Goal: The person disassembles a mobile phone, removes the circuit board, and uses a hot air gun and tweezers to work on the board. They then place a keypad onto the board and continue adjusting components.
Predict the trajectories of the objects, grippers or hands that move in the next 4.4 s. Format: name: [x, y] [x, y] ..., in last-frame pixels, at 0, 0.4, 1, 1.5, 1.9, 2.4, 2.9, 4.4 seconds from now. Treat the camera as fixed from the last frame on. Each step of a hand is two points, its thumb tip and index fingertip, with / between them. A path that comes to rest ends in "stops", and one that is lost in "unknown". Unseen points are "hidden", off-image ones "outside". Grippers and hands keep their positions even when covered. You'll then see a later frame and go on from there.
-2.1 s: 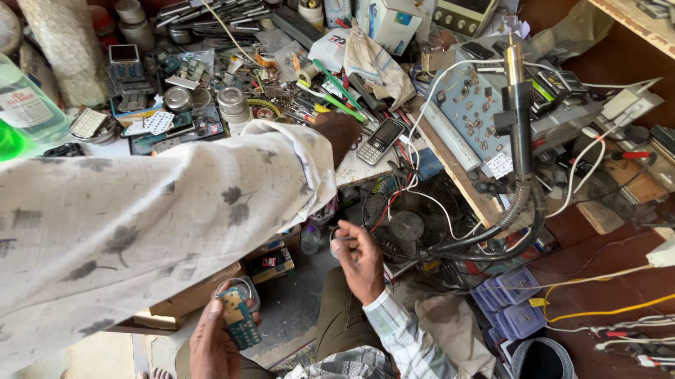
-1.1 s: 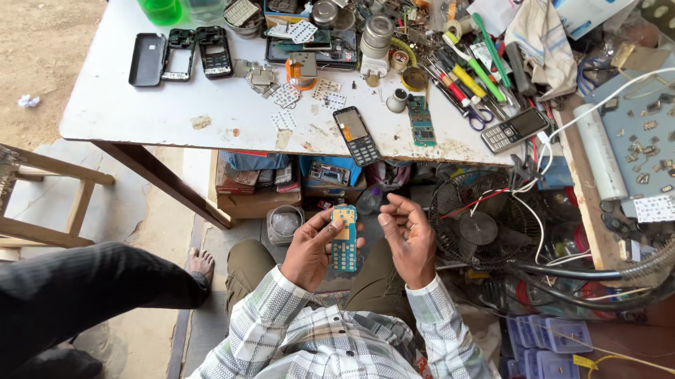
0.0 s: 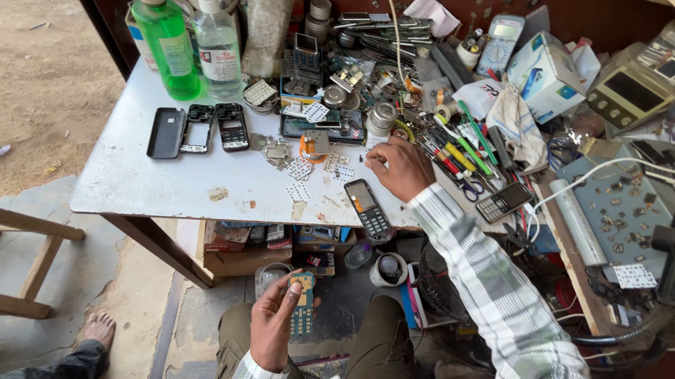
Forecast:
teal and gold phone circuit board: [302, 303] [292, 295] [301, 295] [307, 301] [321, 305] [344, 322] [347, 324] [347, 336]
tiny phone component: [362, 159] [356, 157] [358, 156] [368, 161] [353, 265] [349, 295] [347, 292] [348, 301]
left hand: [295, 285]/[301, 273] [282, 279]/[290, 266] [287, 278]/[296, 261] [294, 283]/[304, 266] [312, 286]/[319, 274] [337, 300]/[345, 292] [340, 301]/[348, 292] [343, 307]/[349, 301]
right hand: [366, 163]/[371, 160] [357, 157]/[363, 158] [364, 160]/[368, 158] [374, 160]/[374, 158] [368, 264]/[361, 261] [357, 299]/[354, 293] [354, 295]/[352, 289] [355, 303]/[353, 297]

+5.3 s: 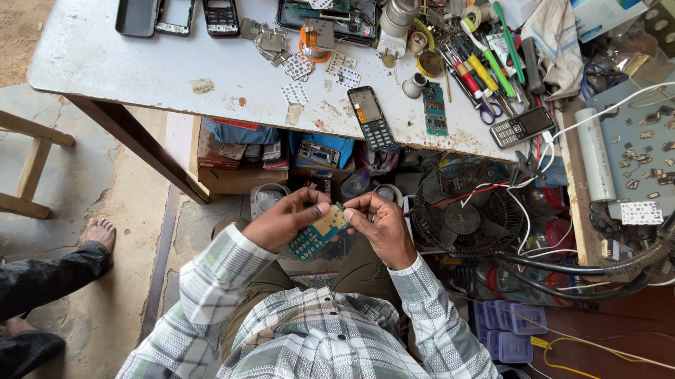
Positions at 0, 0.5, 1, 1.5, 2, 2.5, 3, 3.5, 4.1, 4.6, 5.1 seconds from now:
teal and gold phone circuit board: [319, 232] [316, 202] [304, 190] [318, 192] [316, 194] [318, 194] [322, 192] stops
left hand: [326, 206]/[330, 200] [316, 219]/[316, 198] [317, 203]/[284, 173] [333, 211]/[332, 193] [335, 211]/[326, 189] [337, 214]/[329, 191] [342, 217]/[334, 190] stops

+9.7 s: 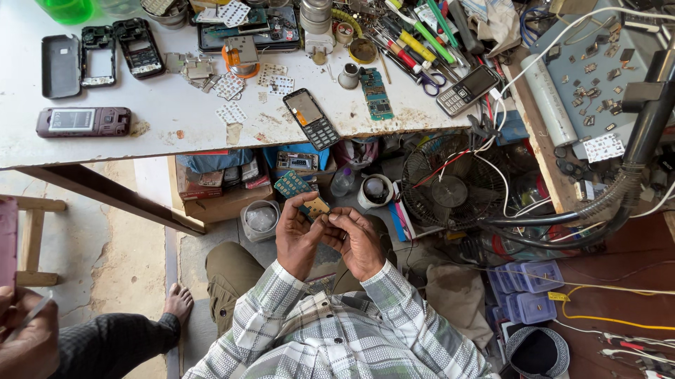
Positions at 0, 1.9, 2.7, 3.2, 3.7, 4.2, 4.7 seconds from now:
teal and gold phone circuit board: [302, 197] [302, 198] [305, 196] [272, 201] [282, 198] [295, 197] [326, 199]
yellow soldering iron: hidden hidden hidden outside outside outside [478, 272]
left hand: [322, 221]/[315, 196] [321, 222]/[315, 196] [324, 218]/[318, 193] [299, 208]/[299, 194] [299, 217]/[297, 199] [311, 210]/[308, 189] [348, 224]/[341, 198]
right hand: [337, 215]/[332, 214] [336, 216]/[330, 216] [371, 217]/[364, 210] outside outside outside [468, 275]/[497, 266]

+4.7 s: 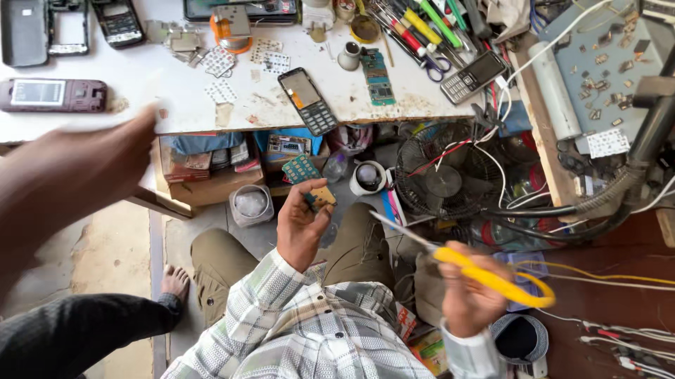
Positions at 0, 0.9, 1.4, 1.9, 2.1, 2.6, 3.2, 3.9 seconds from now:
yellow soldering iron: [459, 261] [399, 263] [396, 263] [396, 263] [409, 258] [402, 262] [429, 254] outside
right hand: [450, 265]/[479, 257] [387, 261]/[405, 257] [384, 262]/[400, 257] [385, 262]/[401, 258] [398, 258]/[416, 254] [391, 262]/[408, 257] [423, 255]/[448, 247] outside

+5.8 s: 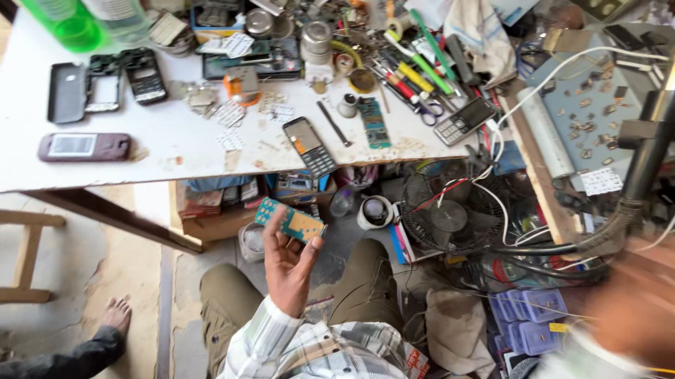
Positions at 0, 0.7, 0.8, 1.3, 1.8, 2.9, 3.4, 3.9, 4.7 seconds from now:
teal and gold phone circuit board: [290, 221] [242, 228] [239, 227] [236, 226] [225, 228] [245, 235] [249, 238] [248, 238] [260, 238]
metal tweezers: hidden hidden hidden hidden hidden hidden hidden [469, 119] [346, 250]
left hand: [316, 243]/[280, 209] [263, 244]/[245, 219] [260, 243]/[243, 218] [256, 241]/[239, 216] [246, 241]/[229, 222] [266, 251]/[249, 229] [267, 250]/[251, 229] [265, 250]/[249, 230] [281, 249]/[260, 228]

